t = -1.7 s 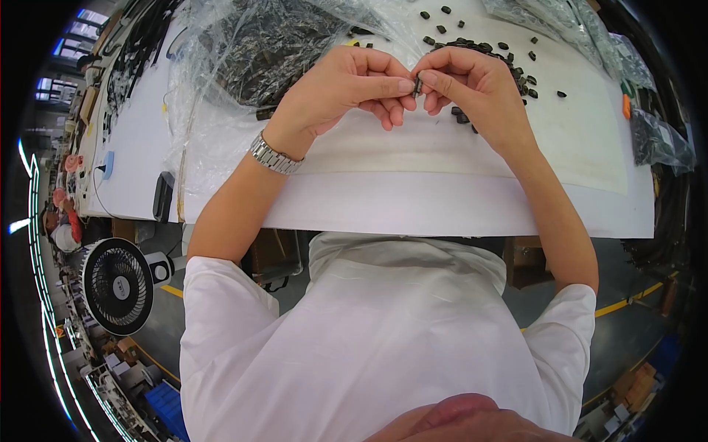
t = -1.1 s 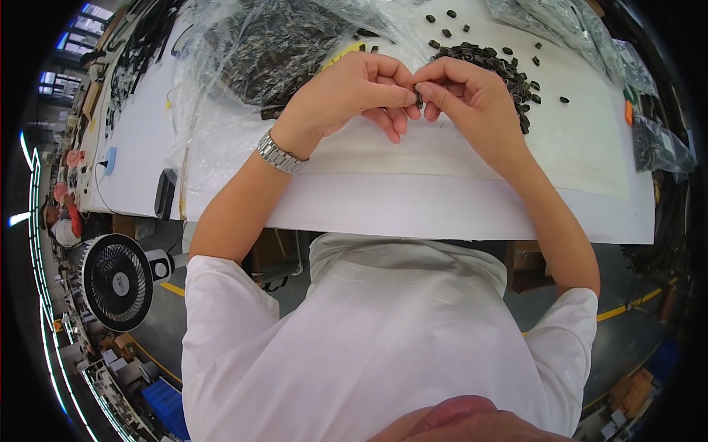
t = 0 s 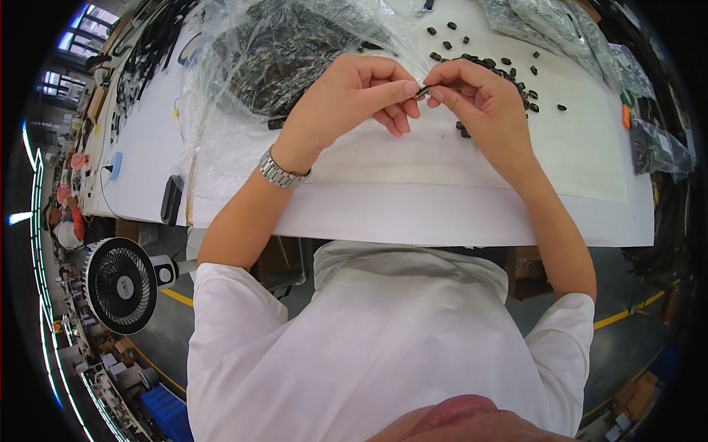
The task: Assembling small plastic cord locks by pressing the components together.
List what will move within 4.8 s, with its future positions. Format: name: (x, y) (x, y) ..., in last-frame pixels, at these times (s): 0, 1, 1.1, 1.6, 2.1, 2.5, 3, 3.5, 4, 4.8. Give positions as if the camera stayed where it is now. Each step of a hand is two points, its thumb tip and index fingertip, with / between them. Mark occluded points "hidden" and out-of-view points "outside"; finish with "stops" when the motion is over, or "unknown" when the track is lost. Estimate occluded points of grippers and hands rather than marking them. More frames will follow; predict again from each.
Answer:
small black plastic cord lock: (423, 92) (417, 86) (429, 88) hidden hidden hidden (431, 109) (396, 94) (392, 101) (387, 98)
left hand: (418, 90)/(417, 99) (416, 96)/(409, 99) (423, 95)/(413, 95) (435, 94)/(426, 92) (417, 87)/(410, 92) (418, 90)/(410, 91) (422, 104)/(421, 103) (391, 84)/(382, 86) (386, 105)/(377, 100) (389, 96)/(380, 97)
right hand: (438, 94)/(431, 83) (432, 86)/(428, 86) (437, 86)/(436, 93) (454, 74)/(438, 76) (434, 77)/(420, 83) (430, 86)/(423, 90) (436, 106)/(431, 105) (412, 101)/(409, 104) (408, 112)/(410, 114) (402, 112)/(408, 109)

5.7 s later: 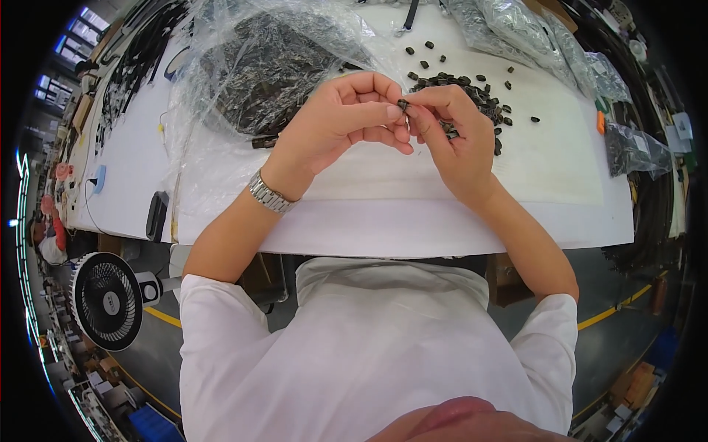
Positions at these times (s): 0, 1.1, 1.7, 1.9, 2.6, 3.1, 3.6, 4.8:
left hand: (395, 106)/(403, 103) (393, 110)/(392, 107) (389, 102)/(389, 95) (389, 106)/(387, 99) (394, 97)/(396, 95) (399, 95)/(396, 95) (403, 106)/(404, 103) (394, 114)/(402, 105)
right hand: (413, 109)/(411, 100) (404, 116)/(395, 104) (406, 109)/(403, 101) (410, 106)/(404, 97) (417, 92)/(402, 93) (417, 95)/(397, 106) (420, 99)/(397, 118) (418, 106)/(397, 121)

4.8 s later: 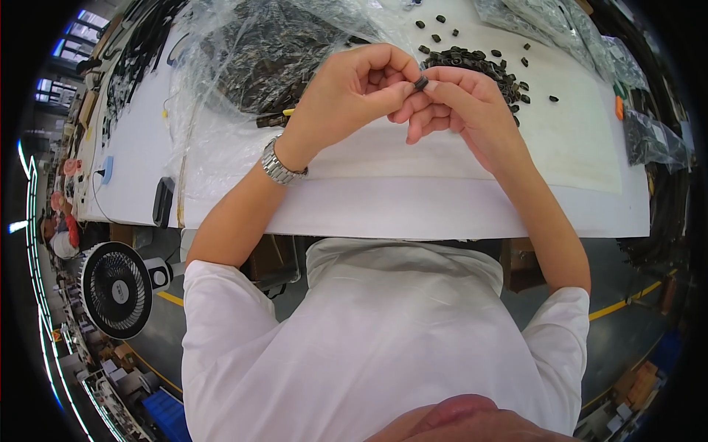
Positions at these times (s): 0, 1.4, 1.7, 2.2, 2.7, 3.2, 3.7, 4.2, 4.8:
small black plastic cord lock: hidden (353, 50) (396, 60) (404, 80) (408, 93) (387, 80) (384, 74) (381, 68) (382, 74)
left hand: (404, 88)/(413, 79) (351, 47)/(349, 45) (389, 61)/(391, 58) (398, 77)/(400, 82) (407, 94)/(410, 97) (386, 79)/(387, 81) (376, 76)/(375, 77) stops
right hand: (429, 80)/(408, 96) (411, 95)/(409, 88) (407, 58)/(393, 46) (406, 59)/(398, 62) (408, 80)/(406, 82) (396, 69)/(401, 74) (393, 73)/(401, 78) (387, 66)/(383, 80) (387, 80)/(386, 79)

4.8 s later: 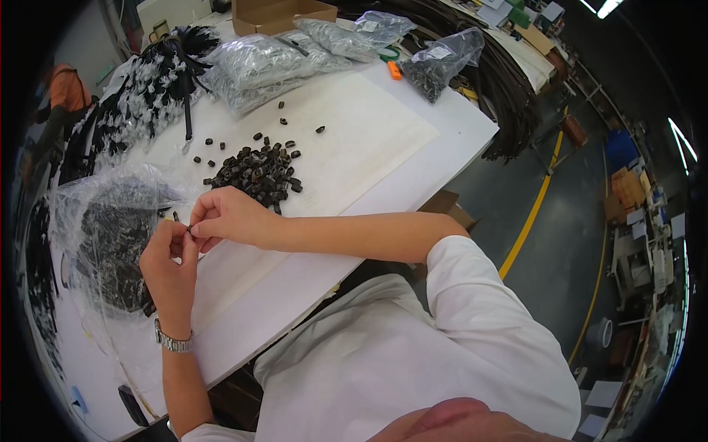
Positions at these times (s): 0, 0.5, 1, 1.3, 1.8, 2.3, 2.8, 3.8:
small black plastic cord lock: (189, 229) (201, 245) (202, 244) (194, 228) (183, 245) (182, 245) (190, 239) (189, 232)
left hand: (185, 233)/(183, 233) (195, 243)/(193, 244) (201, 246)/(199, 245) (189, 229)/(192, 231) (180, 242)/(185, 233) (181, 244)/(183, 239) (187, 244)/(187, 239) (185, 239)/(184, 234)
right hand: (194, 230)/(195, 229) (206, 242)/(209, 240) (209, 246)/(213, 242) (200, 229)/(204, 221) (193, 241)/(186, 238) (193, 241)/(188, 238) (201, 241)/(195, 235) (199, 240)/(202, 232)

